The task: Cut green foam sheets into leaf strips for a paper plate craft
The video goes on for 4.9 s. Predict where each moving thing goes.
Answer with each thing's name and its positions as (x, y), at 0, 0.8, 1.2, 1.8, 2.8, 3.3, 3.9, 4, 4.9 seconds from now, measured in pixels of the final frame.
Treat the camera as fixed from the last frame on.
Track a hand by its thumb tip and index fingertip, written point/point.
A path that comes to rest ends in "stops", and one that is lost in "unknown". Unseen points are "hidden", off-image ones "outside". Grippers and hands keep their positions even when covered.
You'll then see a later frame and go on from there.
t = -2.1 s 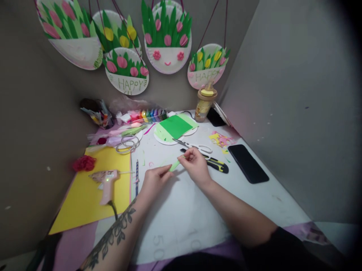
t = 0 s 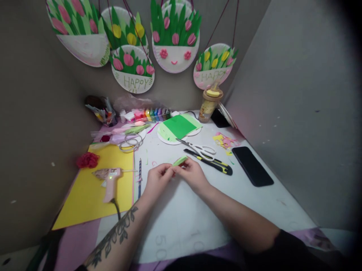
light green foam strip: (179, 162) (178, 160) (179, 162) (180, 160) (179, 161) (171, 159) (158, 159) (158, 159) (135, 157)
white-handled scissors: (195, 149) (195, 149) (195, 149) (195, 149) (195, 149) (195, 149) (195, 149) (194, 148) (154, 178)
left hand: (173, 168)/(175, 174) (172, 168)/(173, 173) (173, 168)/(174, 174) (174, 169)/(173, 174) (171, 168)/(170, 173) (164, 162)/(164, 164) (163, 161)/(163, 167) (165, 161)/(163, 168) (141, 157)/(145, 162)
right hand: (173, 167)/(176, 163) (177, 162)/(178, 164) (179, 162)/(183, 166) (178, 163)/(179, 164) (187, 155)/(189, 157) (181, 166)/(181, 167) (208, 149)/(208, 148) (205, 152)/(205, 149) (177, 196)/(172, 187)

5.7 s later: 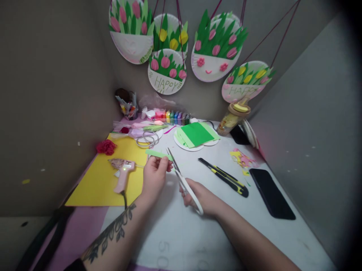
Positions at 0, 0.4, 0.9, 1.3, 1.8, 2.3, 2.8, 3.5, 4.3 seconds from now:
light green foam strip: (159, 155) (160, 154) (160, 151) (160, 151) (162, 151) (163, 151) (164, 151) (166, 152) (168, 155)
right hand: (183, 200)/(182, 194) (184, 199)/(183, 193) (188, 200)/(185, 194) (188, 199)/(186, 194) (187, 200)/(188, 195) (189, 199)/(189, 194) (192, 199)/(190, 194) (194, 199)/(192, 195) (195, 200)/(192, 195)

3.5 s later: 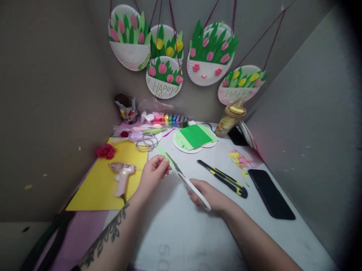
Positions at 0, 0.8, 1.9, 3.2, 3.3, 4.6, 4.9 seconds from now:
light green foam strip: (165, 155) (166, 158) (171, 165) (173, 172) (175, 171) (186, 173) (185, 172)
white-handled scissors: (184, 178) (184, 179) (186, 180) (189, 179) (198, 166) (207, 165) (207, 165)
left hand: (170, 160)/(168, 166) (169, 161)/(168, 167) (170, 161)/(168, 168) (170, 163)/(168, 169) (172, 163)/(169, 168) (191, 177)/(188, 178) (190, 177)/(187, 180)
right hand: (193, 201)/(191, 197) (194, 201)/(191, 197) (194, 200)/(192, 195) (196, 198)/(196, 195) (199, 182)/(202, 180) (186, 183)/(188, 187) (187, 181)/(188, 186)

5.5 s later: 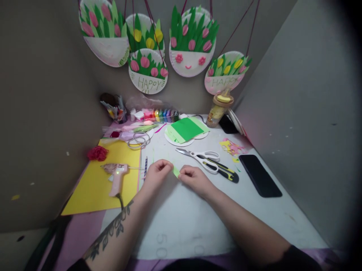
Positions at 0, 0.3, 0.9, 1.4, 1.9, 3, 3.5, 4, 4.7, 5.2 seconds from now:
light green foam strip: (176, 172) (179, 170) (177, 165) (181, 164) (181, 171) (178, 165) (181, 172) (179, 165) (182, 162) (172, 137)
left hand: (172, 166)/(171, 169) (179, 171)/(178, 173) (165, 162)/(165, 164) (166, 161)/(165, 164) (178, 169)/(177, 173) (166, 163)/(166, 165) (178, 170)/(177, 173) (169, 163)/(167, 166) (162, 160)/(162, 164) (159, 163)/(162, 167)
right hand: (178, 176)/(181, 180) (177, 173)/(180, 176) (187, 169)/(187, 171) (186, 166)/(188, 168) (183, 171)/(182, 173) (187, 167)/(188, 169) (183, 172)/(182, 174) (191, 166)/(190, 168) (187, 164)/(187, 166) (174, 133)/(174, 134)

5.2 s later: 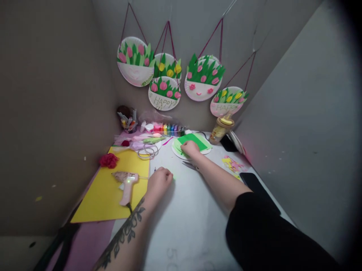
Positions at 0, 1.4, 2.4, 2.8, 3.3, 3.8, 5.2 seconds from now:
white-handled scissors: (195, 167) (195, 167) (206, 165) (168, 173) (181, 184) (145, 164) (139, 164)
black and yellow utility knife: (224, 184) (224, 184) (224, 184) (220, 181) (188, 173) (158, 169) (153, 170)
left hand: (170, 174)/(172, 179) (149, 169)/(155, 168) (170, 169)/(170, 170) (176, 170)/(175, 166) (184, 175)/(193, 173) (144, 153)/(154, 153) (135, 152)/(145, 151)
right hand: (182, 147)/(182, 148) (163, 189)/(158, 183) (212, 172)/(211, 166) (205, 179)/(201, 171) (191, 185)/(192, 173) (177, 197)/(176, 177) (182, 174)/(190, 162)

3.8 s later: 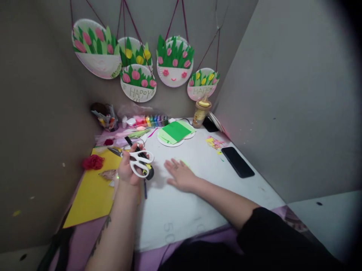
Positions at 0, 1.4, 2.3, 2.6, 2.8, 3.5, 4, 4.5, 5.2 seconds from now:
white-handled scissors: (131, 159) (121, 158) (139, 160) (147, 160) (154, 161) (174, 160) (173, 159) (208, 148) (207, 152)
black and yellow utility knife: (141, 160) (133, 161) (147, 165) (154, 163) (161, 164) (202, 145) (214, 139) stops
left hand: (126, 148)/(136, 146) (116, 148)/(126, 145) (135, 150)/(143, 148) (141, 150)/(150, 149) (147, 152)/(155, 152) (168, 160)/(176, 162) (166, 159)/(171, 155) (184, 171)/(181, 164) (175, 165)/(176, 165)
right hand: (167, 182)/(165, 165) (170, 161)/(177, 149) (164, 180)/(159, 163) (185, 163)/(187, 150) (186, 173)/(182, 158) (198, 154)/(195, 151) (197, 157)/(194, 151) (210, 160)/(213, 151) (181, 139)/(176, 137)

